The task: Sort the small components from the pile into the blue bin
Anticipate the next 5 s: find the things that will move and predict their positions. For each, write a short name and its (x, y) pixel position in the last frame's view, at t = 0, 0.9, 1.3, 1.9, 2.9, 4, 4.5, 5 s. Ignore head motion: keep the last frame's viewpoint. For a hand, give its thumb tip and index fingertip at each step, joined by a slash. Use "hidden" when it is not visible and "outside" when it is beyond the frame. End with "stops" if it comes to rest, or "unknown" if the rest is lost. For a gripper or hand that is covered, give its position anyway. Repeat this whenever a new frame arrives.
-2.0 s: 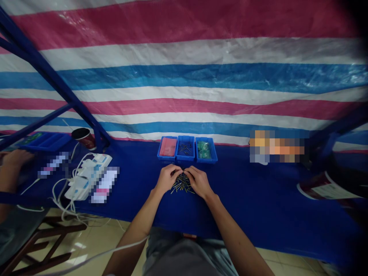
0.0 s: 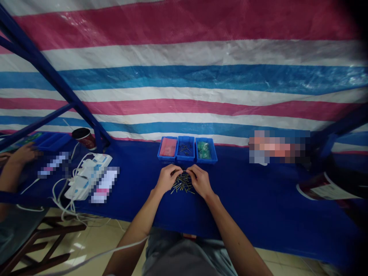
thin dark pin component: (185, 171) (184, 171) (183, 171) (184, 171) (184, 171) (185, 170) (189, 148) hidden
right hand: (189, 170)/(185, 173) (188, 171)/(184, 172) (186, 172)/(183, 174) (186, 172)/(184, 174) (186, 171)/(189, 180) (191, 169)/(187, 171) (193, 148)/(190, 148) (194, 170)/(193, 172)

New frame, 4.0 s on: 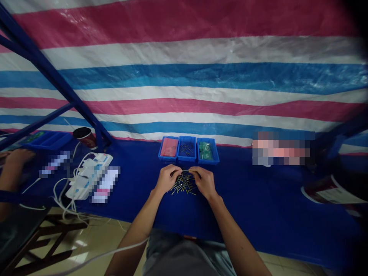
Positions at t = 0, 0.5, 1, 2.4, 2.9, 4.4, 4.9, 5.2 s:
thin dark pin component: (186, 171) (190, 149) hidden hidden hidden hidden hidden hidden
right hand: (192, 170)/(188, 172) (194, 149)/(191, 149) (195, 171)/(194, 173) (190, 171)/(186, 173) (187, 174)/(182, 174) stops

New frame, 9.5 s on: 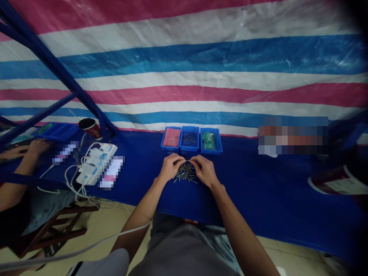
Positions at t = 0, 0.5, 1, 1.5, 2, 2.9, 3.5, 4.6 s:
right hand: (192, 161)/(190, 163) (193, 160)/(190, 163) (192, 161)/(190, 161) (193, 160)/(191, 162) (192, 161)/(190, 164) (191, 162)/(189, 164) (190, 162)/(186, 163) (191, 160)/(195, 169)

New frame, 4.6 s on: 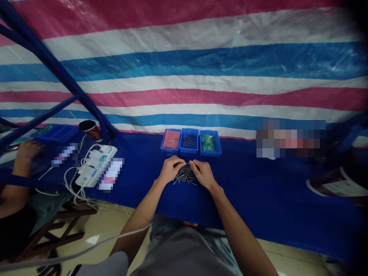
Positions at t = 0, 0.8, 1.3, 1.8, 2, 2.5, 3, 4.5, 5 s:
thin dark pin component: (187, 163) (188, 162) (194, 154) hidden hidden hidden hidden hidden hidden
left hand: (186, 163)/(186, 165) (185, 162)/(185, 164) (184, 161)/(184, 163) (178, 156)/(181, 157) (180, 158)/(181, 158) (181, 159)/(182, 160) (182, 159)/(183, 160) stops
right hand: (191, 162)/(194, 171) (192, 162)/(189, 164) (197, 154)/(195, 156) (192, 156)/(189, 156) (191, 163)/(188, 164) (189, 164)/(187, 163) (191, 162)/(188, 164) (192, 160)/(189, 160) (193, 159)/(191, 158)

